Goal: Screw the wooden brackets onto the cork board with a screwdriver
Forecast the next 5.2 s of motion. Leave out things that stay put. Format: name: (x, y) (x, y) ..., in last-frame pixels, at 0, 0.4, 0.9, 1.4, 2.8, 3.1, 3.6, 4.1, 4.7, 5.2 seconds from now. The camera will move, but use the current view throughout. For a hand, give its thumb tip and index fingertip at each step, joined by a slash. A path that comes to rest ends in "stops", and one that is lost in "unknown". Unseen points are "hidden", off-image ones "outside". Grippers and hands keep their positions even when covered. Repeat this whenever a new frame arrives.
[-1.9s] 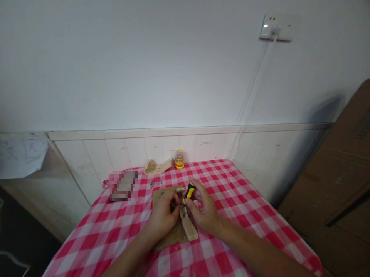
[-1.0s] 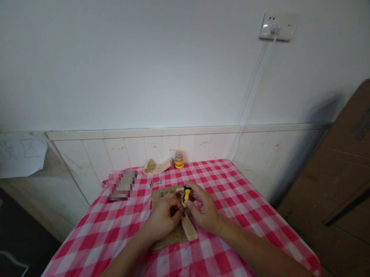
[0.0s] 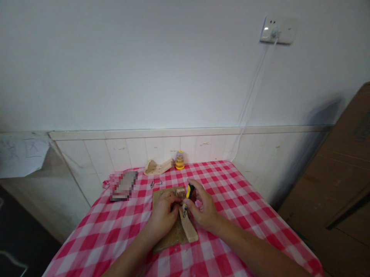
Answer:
left hand: (177, 203)/(184, 204) (177, 205)/(184, 204) (177, 205)/(184, 206) (177, 205)/(184, 206) (183, 212)/(184, 217) (183, 212)/(183, 218) (184, 212)/(186, 218) (183, 212)/(185, 217) (183, 213)/(183, 217) (184, 212)/(186, 216)

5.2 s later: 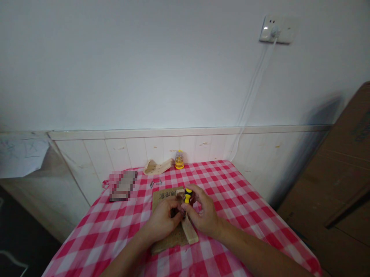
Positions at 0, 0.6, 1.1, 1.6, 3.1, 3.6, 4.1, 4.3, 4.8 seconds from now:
left hand: (184, 212)/(186, 216) (182, 211)/(183, 215) (182, 214)/(186, 220) (182, 214)/(187, 221) (180, 214)/(185, 217) (180, 214)/(185, 217) (182, 212)/(185, 218) (182, 212)/(184, 217) (177, 204)/(182, 202)
right hand: (185, 203)/(186, 186) (188, 204)/(189, 185) (188, 204)/(189, 184) (187, 204)/(189, 184) (188, 204)/(189, 185) (188, 206)/(188, 187) (187, 206)/(188, 188) (187, 206)/(188, 187) (187, 198)/(191, 179)

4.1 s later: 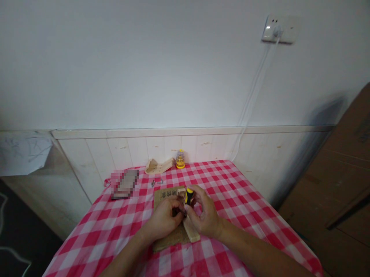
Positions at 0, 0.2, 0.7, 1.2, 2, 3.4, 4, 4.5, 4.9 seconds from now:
yellow and black screwdriver: (189, 198) (190, 198) (190, 191) (190, 187) (187, 189) (191, 193) (189, 193) (189, 195) (194, 191)
left hand: (183, 211)/(186, 216) (183, 211)/(185, 216) (178, 202)/(183, 201) (179, 203)/(184, 203) (180, 202)/(183, 205) (184, 209)/(185, 216) (184, 210)/(185, 217) (186, 209)/(186, 216) (183, 210)/(187, 219)
right hand: (188, 205)/(189, 187) (188, 205)/(190, 186) (188, 196)/(192, 178) (189, 192)/(194, 176) (187, 195)/(189, 178) (190, 200)/(193, 180) (187, 201)/(190, 182) (186, 202)/(190, 184) (190, 198)/(195, 179)

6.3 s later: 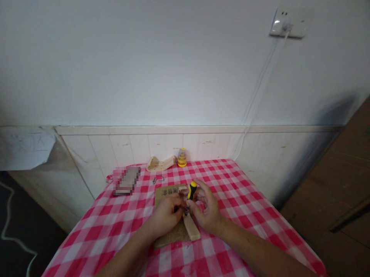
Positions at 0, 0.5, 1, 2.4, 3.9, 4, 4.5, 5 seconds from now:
left hand: (183, 208)/(188, 215) (185, 207)/(188, 215) (184, 207)/(189, 214) (180, 199)/(185, 202) (185, 208)/(186, 214) (185, 209)/(186, 214) (185, 208)/(186, 214) (182, 204)/(185, 206)

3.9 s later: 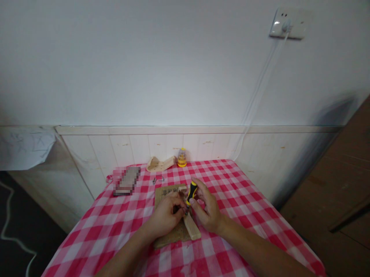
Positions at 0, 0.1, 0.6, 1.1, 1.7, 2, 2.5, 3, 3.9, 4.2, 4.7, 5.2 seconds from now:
left hand: (185, 209)/(186, 214) (185, 209)/(186, 214) (185, 208)/(186, 214) (182, 204)/(185, 206) (178, 200)/(184, 200) (178, 200)/(184, 201) (179, 200)/(184, 201) (180, 199)/(184, 202) (184, 209)/(185, 215) stops
right hand: (192, 199)/(192, 178) (192, 199)/(192, 179) (189, 200)/(190, 182) (192, 195)/(196, 177) (191, 191)/(193, 175) (191, 193)/(191, 177) (190, 194)/(189, 177) (189, 193)/(190, 178) (193, 198)/(194, 180) (193, 199)/(193, 179) (188, 200)/(191, 182) (187, 199)/(191, 181)

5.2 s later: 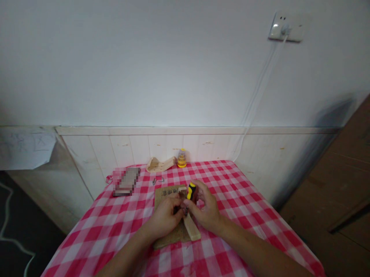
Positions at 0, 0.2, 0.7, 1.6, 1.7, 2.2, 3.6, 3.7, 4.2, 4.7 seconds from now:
left hand: (185, 209)/(186, 215) (183, 207)/(186, 212) (178, 200)/(184, 200) (179, 200)/(183, 203) (179, 200)/(183, 203) (182, 204)/(186, 202) (184, 210)/(187, 215) stops
right hand: (187, 199)/(191, 181) (191, 194)/(196, 176) (191, 192)/(195, 175) (188, 193)/(191, 178) (188, 194)/(192, 178) (192, 194)/(196, 176) (194, 199)/(195, 178) (194, 199)/(195, 179) (190, 199)/(192, 181) (190, 196)/(195, 179)

